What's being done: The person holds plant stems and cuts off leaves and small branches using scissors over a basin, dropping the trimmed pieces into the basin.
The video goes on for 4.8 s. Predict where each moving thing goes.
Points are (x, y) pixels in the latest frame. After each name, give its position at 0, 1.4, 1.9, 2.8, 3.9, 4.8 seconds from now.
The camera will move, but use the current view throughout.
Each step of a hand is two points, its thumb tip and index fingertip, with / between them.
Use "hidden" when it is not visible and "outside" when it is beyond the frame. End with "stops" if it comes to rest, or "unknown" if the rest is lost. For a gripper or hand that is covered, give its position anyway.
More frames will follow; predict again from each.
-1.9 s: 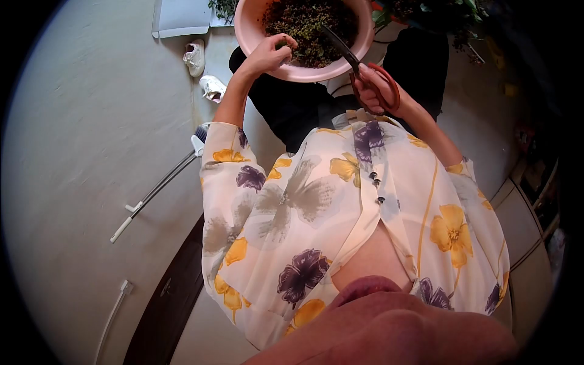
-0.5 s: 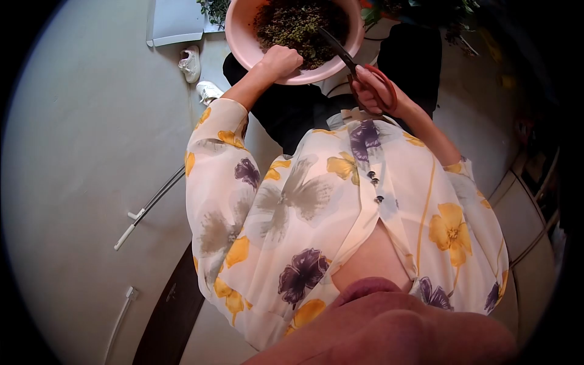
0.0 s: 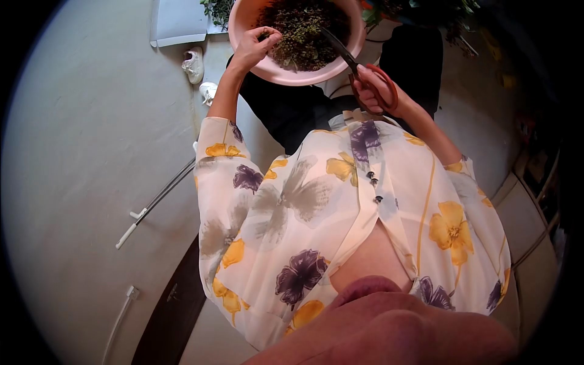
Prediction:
red-handled scissors: (355, 68) (327, 71) (328, 69) (337, 74) (333, 72) (338, 67)
small bunch of leaves and twigs: (266, 36) (260, 44) (261, 43) (262, 43) (267, 41) (277, 44)
left hand: (281, 38)/(282, 38) (256, 24)/(263, 32) (268, 26)/(269, 42) (274, 36)/(274, 36) (284, 35)/(288, 27) (290, 36)/(284, 27)
right hand: (357, 64)/(363, 88) (328, 66)/(336, 88) (327, 66)/(345, 87) (336, 69)/(351, 92) (330, 74)/(351, 94) (335, 67)/(347, 87)

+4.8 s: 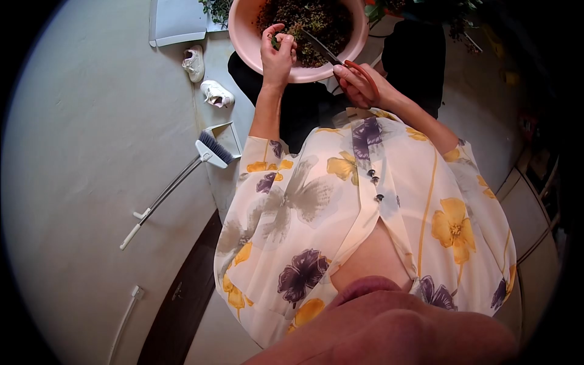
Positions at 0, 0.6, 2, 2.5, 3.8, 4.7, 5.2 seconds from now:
red-handled scissors: (339, 65) (362, 68) (355, 63) (325, 61) (330, 68) (343, 64) (360, 63)
small bunch of leaves and twigs: (276, 42) outside (248, 23) (264, 28) (262, 31) (253, 34) (199, 32)
left hand: (289, 34)/(283, 25) outside (254, 9)/(255, 16) (257, 21)/(259, 29) (258, 23)/(259, 33) (242, 27)/(244, 39) (193, 28)/(197, 31)
right hand: (336, 64)/(348, 84) (363, 67)/(371, 87) (355, 62)/(364, 82) (326, 55)/(336, 80) (332, 63)/(341, 89) (343, 58)/(351, 83) (365, 63)/(366, 87)

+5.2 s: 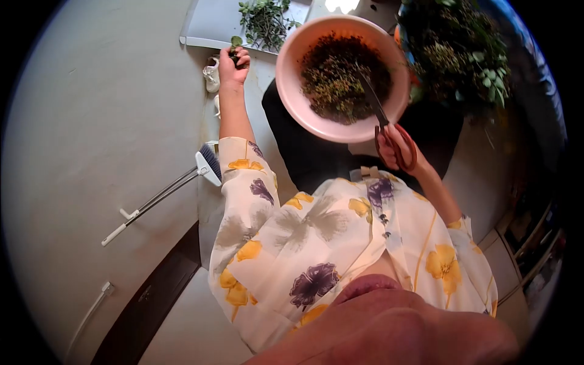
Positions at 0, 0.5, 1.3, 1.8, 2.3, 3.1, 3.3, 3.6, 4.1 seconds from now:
red-handled scissors: (383, 121) (379, 113) (442, 112) (480, 118) (437, 109) (360, 118) (362, 114) (366, 113) (372, 112)
small bunch of leaves and twigs: (235, 48) (271, 35) hidden hidden hidden hidden hidden hidden hidden
leafy branch with berry clusters: hidden hidden hidden (458, 25) outside (297, 39) (299, 38) (305, 40) (311, 42)
left hand: (231, 43)/(234, 47) (259, 29)/(263, 38) (426, 4)/outside (456, 22)/(456, 16) outside (304, 50)/(299, 52) (308, 50)/(302, 50) (314, 51)/(309, 52) (315, 55)/(315, 52)
right hand: (388, 123)/(384, 142) (383, 115)/(377, 142) (423, 125)/(423, 125) (459, 121)/(455, 120) (427, 118)/(423, 128) (354, 131)/(363, 129) (356, 123)/(366, 129) (358, 120)/(375, 136) (367, 119)/(382, 131)

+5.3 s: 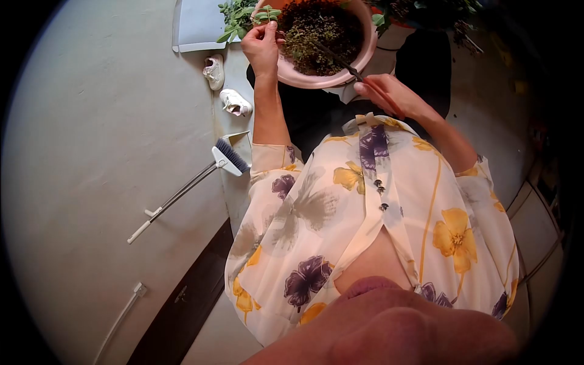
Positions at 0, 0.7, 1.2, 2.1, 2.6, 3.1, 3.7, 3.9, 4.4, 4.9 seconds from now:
red-handled scissors: (358, 76) (355, 74) (356, 71) (358, 74) (356, 69) (360, 62) (367, 73) stops
leafy branch with berry clusters: (259, 19) (266, 14) (270, 12) (265, 18) (269, 15) (261, 11) (259, 19) (259, 19) (265, 20) (264, 21)
left hand: (274, 20)/(275, 23) (283, 21)/(282, 25) (291, 20)/(287, 23) (282, 22)/(280, 27) (286, 22)/(283, 27) (270, 23)/(273, 24) (263, 24)/(266, 27) (266, 24)/(268, 26) (272, 23)/(274, 25) (272, 21)/(276, 26)
right hand: (353, 82)/(368, 97) (352, 82)/(373, 88) (353, 78)/(370, 81) (359, 83)/(372, 80) (353, 75)/(369, 82) (362, 65)/(371, 87) (369, 84)/(385, 84) (371, 83)/(385, 77) (371, 77)/(381, 68) (369, 80)/(379, 78)

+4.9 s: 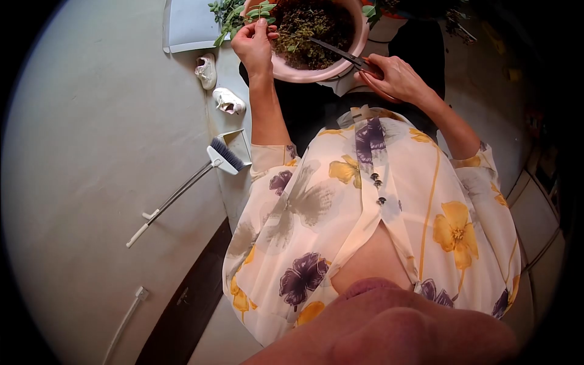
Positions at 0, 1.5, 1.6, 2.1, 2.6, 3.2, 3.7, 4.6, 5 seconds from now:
red-handled scissors: (359, 62) (357, 57) (357, 64) (357, 67) (357, 64) (354, 65) (345, 59) stops
leafy branch with berry clusters: (253, 16) (243, 14) (242, 14) (248, 11) (256, 8) (254, 9) (263, 7) stops
left hand: (261, 16)/(264, 21) (248, 21)/(253, 24) (247, 21)/(252, 23) (254, 18)/(259, 20) (270, 12)/(273, 13) (257, 17)/(262, 14) (269, 16)/(274, 14) (271, 15)/(275, 13) (274, 15)/(278, 12)
right hand: (362, 72)/(373, 70) (357, 62)/(362, 74) (355, 71)/(366, 81) (356, 76)/(376, 81) (355, 74)/(376, 80) (354, 71)/(366, 86) (340, 64)/(362, 84) (344, 63)/(350, 79) (341, 62)/(361, 79)

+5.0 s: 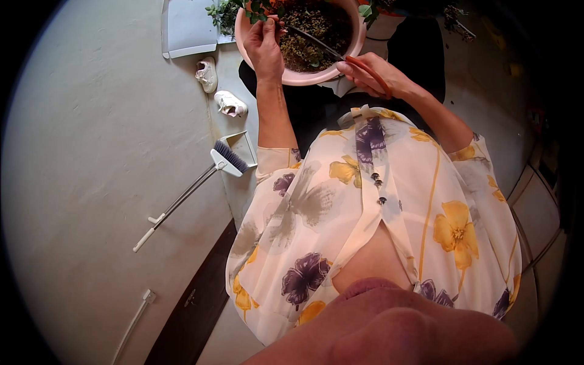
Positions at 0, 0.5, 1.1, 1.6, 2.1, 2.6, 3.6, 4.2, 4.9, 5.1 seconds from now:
red-handled scissors: (342, 58) (350, 64) (343, 70) (342, 68) (343, 64) (349, 56) (351, 70) (353, 67) (354, 60) (351, 67)
leafy branch with berry clusters: (260, 11) (252, 13) (260, 10) (269, 9) (269, 10) (257, 13) (242, 12) stops
left hand: (269, 19)/(273, 16) (260, 20)/(265, 16) (265, 15)/(270, 17) (270, 14)/(275, 17) (272, 15)/(277, 17) (267, 16)/(275, 14) (255, 14)/(259, 17) (270, 11)/(269, 15) (256, 17)/(257, 20) (255, 18)/(259, 19)
right hand: (337, 63)/(358, 80) (354, 60)/(367, 86) (338, 81)/(364, 95) (341, 72)/(365, 93) (343, 69)/(366, 89) (351, 58)/(367, 78) (348, 82)/(371, 87) (355, 77)/(373, 75) (352, 64)/(362, 79) (349, 76)/(365, 83)

